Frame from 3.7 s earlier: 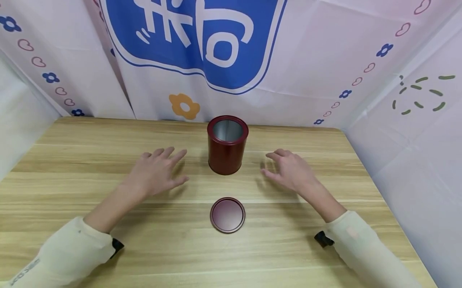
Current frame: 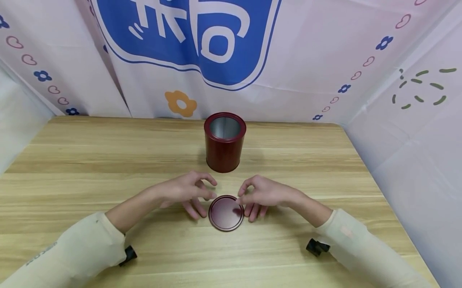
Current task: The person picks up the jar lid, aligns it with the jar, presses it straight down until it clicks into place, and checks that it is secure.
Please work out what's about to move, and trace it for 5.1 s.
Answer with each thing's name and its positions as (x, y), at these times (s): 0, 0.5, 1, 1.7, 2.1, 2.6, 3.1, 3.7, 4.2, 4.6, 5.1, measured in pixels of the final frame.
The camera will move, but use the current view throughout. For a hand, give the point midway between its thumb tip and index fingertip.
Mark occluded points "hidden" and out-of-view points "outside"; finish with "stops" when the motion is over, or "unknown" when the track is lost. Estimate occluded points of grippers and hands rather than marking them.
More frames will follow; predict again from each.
round dark red metal lid: (226, 213) (226, 213) (226, 214) (226, 207) (226, 203) (226, 199) (226, 196) (227, 194) (227, 191) (227, 188) (229, 186)
left hand: (209, 191) (209, 191) (207, 192) (207, 189) (207, 190) (207, 192) (208, 190) (209, 187) (209, 184) (210, 181) (211, 178)
right hand: (232, 201) (231, 203) (232, 204) (231, 198) (232, 194) (230, 189) (232, 187) (233, 185) (233, 183) (234, 181) (235, 178)

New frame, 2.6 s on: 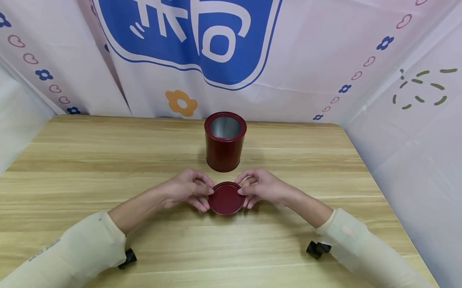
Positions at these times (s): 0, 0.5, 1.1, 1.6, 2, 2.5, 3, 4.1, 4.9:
round dark red metal lid: (226, 198) (226, 195) (227, 193) (228, 190) (228, 188) (229, 185) (229, 183) (230, 171) (230, 165)
left hand: (207, 191) (208, 189) (209, 186) (209, 183) (210, 181) (211, 177) (211, 175) (210, 163) (209, 156)
right hand: (230, 189) (232, 186) (233, 185) (233, 182) (234, 181) (236, 178) (234, 176) (237, 163) (237, 157)

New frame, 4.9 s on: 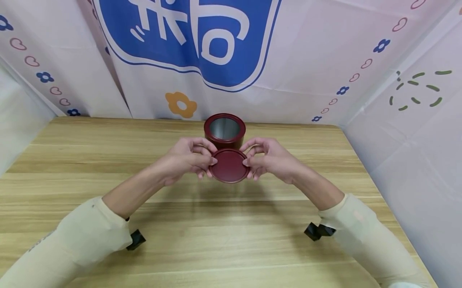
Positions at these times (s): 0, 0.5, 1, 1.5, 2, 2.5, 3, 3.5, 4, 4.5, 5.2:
round dark red metal lid: (230, 166) (230, 162) (229, 158) (228, 154) (228, 149) (227, 144) (226, 139) (225, 135) (225, 130) (225, 127) (225, 125)
left hand: (208, 157) (209, 154) (209, 151) (208, 147) (208, 142) (208, 137) (207, 133) (207, 128) (207, 125) (207, 121) (207, 119)
right hand: (236, 158) (237, 153) (237, 150) (236, 145) (235, 141) (234, 136) (233, 133) (233, 129) (232, 125) (231, 121) (231, 120)

